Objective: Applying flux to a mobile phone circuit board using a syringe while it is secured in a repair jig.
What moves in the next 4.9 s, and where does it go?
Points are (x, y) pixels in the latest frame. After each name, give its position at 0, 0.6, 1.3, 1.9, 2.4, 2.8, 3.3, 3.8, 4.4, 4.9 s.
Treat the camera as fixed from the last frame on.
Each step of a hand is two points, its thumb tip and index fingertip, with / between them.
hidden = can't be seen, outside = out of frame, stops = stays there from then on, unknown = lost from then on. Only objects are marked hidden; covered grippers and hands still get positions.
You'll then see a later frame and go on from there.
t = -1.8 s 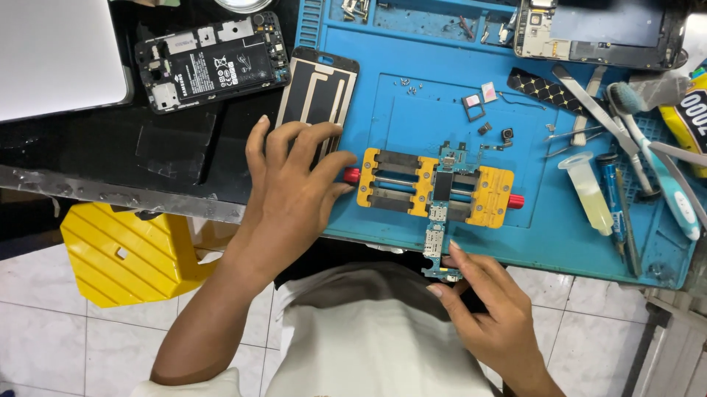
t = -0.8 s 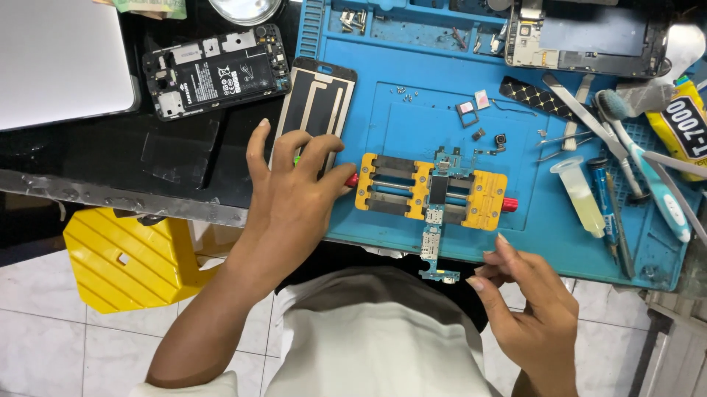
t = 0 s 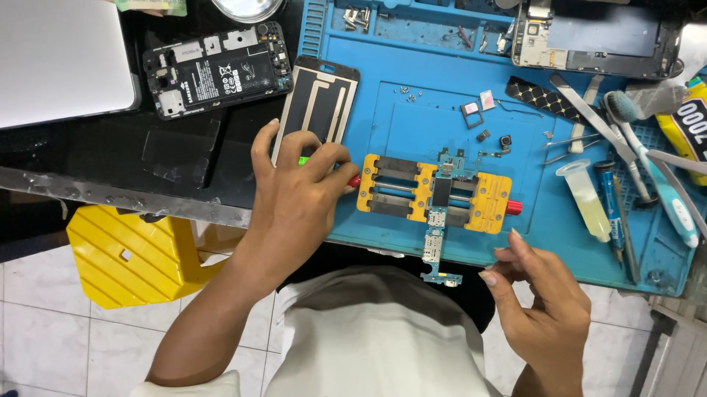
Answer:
yellow repair jig with red knobs: (432, 193) (431, 193) (431, 193) (430, 193) (428, 194) (427, 188) (437, 203) (463, 185) (464, 178) (466, 178)
blue phone circuit board: (437, 217) (437, 217) (437, 217) (437, 217) (437, 217) (439, 211) (454, 225) (479, 208) (476, 199) (475, 197)
phone display panel with green sticker: (316, 117) (316, 117) (316, 117) (316, 117) (316, 117) (316, 117) (316, 117) (313, 127) (318, 129) (208, 90)
left hand: (331, 169)/(348, 174) (346, 172)/(355, 174) (342, 170)/(352, 176) (385, 227)/(401, 157) (392, 213)/(430, 164) (393, 207)/(421, 171) (400, 233)/(410, 201) (356, 170)/(291, 108) (339, 175)/(288, 108) (244, 133)/(177, 85)
right hand: (487, 273)/(516, 237) (489, 268)/(518, 231) (490, 271)/(517, 233) (509, 241)/(537, 198) (510, 236)/(532, 194) (509, 236)/(533, 191) (524, 206)/(498, 180) (536, 185)/(512, 175) (539, 183)/(515, 167) (547, 182)/(524, 163)

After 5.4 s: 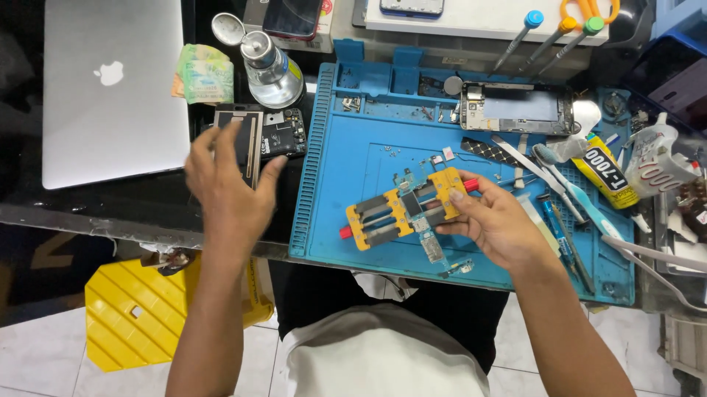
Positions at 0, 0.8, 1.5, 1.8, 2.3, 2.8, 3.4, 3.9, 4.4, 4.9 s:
yellow repair jig with red knobs: (405, 210) (357, 211) (347, 218) (346, 215) (363, 224) (398, 232) (424, 266) (421, 258) stops
blue phone circuit board: (420, 224) (373, 216) (365, 215) (364, 213) (383, 220) (415, 217) (420, 244) (414, 239) (414, 237) (417, 233)
left hand: (283, 161)/(236, 124) (357, 247)/(325, 175) (360, 240)/(317, 198) (359, 240)/(315, 195) (383, 250)/(331, 204) (403, 290)/(385, 256) (368, 286)/(375, 222) (369, 277)/(371, 226) (376, 284)/(374, 218) (379, 277)/(379, 218)
right hand: (455, 193)/(448, 174) (418, 182)/(423, 150) (503, 256)/(510, 228) (486, 256)/(490, 230) (399, 289)/(399, 248) (422, 260)/(416, 231) (452, 257)/(428, 244) (445, 298)/(438, 226) (441, 294)/(448, 229) (445, 290)/(454, 227)

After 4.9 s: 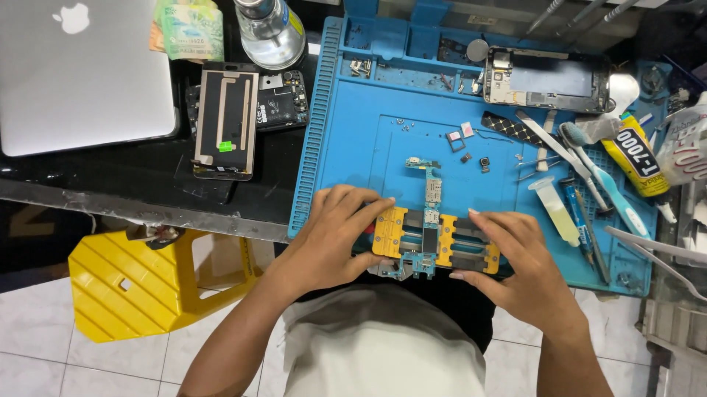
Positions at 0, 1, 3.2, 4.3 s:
yellow repair jig with red knobs: (440, 240) (439, 240) (359, 206) (360, 210)
blue phone circuit board: (432, 217) (431, 218) (381, 199) (381, 202)
left hand: (389, 264)/(392, 201) (392, 157)/(414, 131) (344, 224)/(333, 230) (368, 292)/(340, 229)
right hand: (458, 278)/(474, 213) (471, 255)/(484, 200) outside (645, 237)/(659, 230)

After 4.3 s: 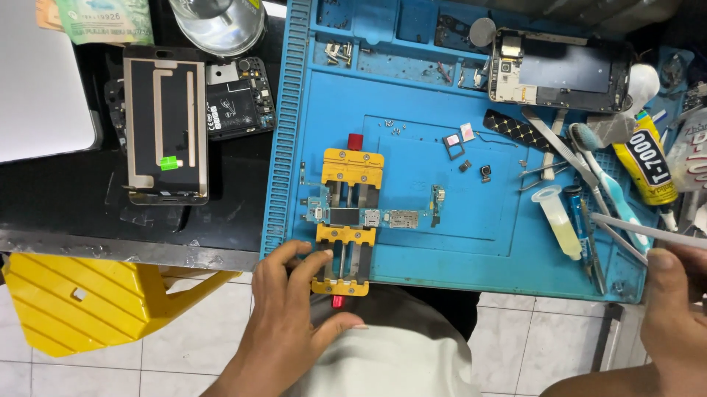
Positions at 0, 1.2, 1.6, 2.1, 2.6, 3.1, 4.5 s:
left hand: (361, 323)/(326, 254) (305, 263)/(297, 234) (280, 187)/(279, 179) (277, 187)/(278, 175) (277, 185)/(280, 177) (280, 204)/(283, 192) (348, 306)/(354, 297)
right hand: (654, 252)/(667, 243) (467, 242)/(473, 235) (463, 231)/(468, 223) (465, 233)/(469, 224) (469, 231)/(473, 221) (471, 230)/(476, 223) (453, 232)/(468, 209)

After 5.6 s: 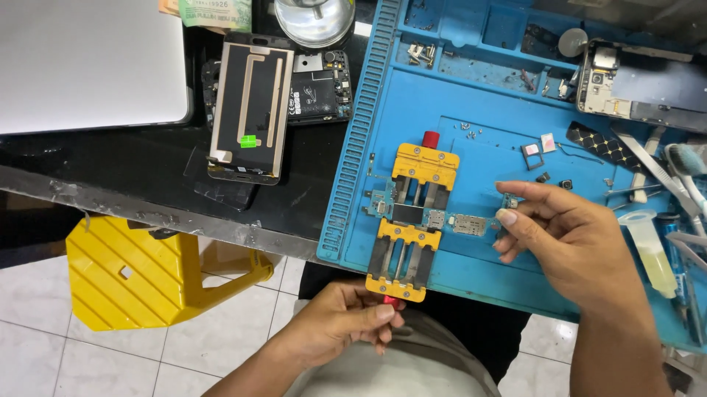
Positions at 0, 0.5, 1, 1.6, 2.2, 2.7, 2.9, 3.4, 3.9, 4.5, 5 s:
blue phone circuit board: (435, 219) (428, 218) (425, 217) stops
left hand: (391, 313)/(405, 305) (341, 321)/(334, 327) (371, 186)/(363, 170) (368, 196)/(362, 148) stops
right hand: (503, 220)/(496, 188) (495, 220)/(487, 191) (489, 221)/(481, 193) (494, 217)/(491, 184) (415, 123)/(429, 143) (492, 114)/(448, 130) (484, 111)/(453, 138) (489, 98)/(449, 133) (491, 102)/(448, 128) (495, 105)/(447, 125) (489, 108)/(442, 122)

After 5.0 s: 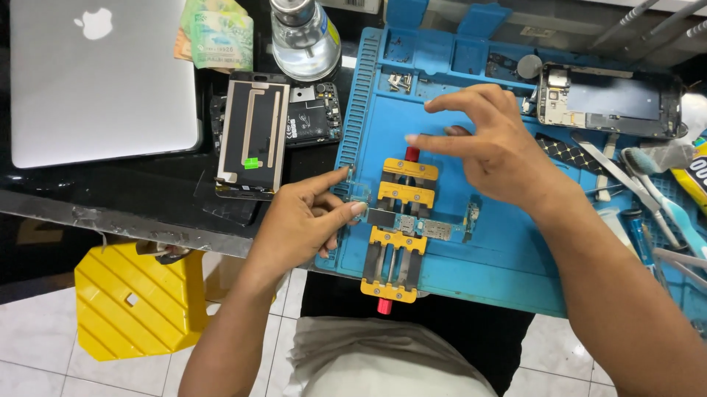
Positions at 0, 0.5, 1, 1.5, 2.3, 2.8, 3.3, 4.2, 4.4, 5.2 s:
right hand: (458, 126)/(418, 140) (458, 125)/(415, 134) (458, 125)/(422, 143) (447, 132)/(410, 142) (454, 124)/(430, 152) (455, 123)/(420, 137) (453, 124)/(422, 140) (455, 124)/(419, 137) (452, 128)/(422, 144) (451, 130)/(421, 146)

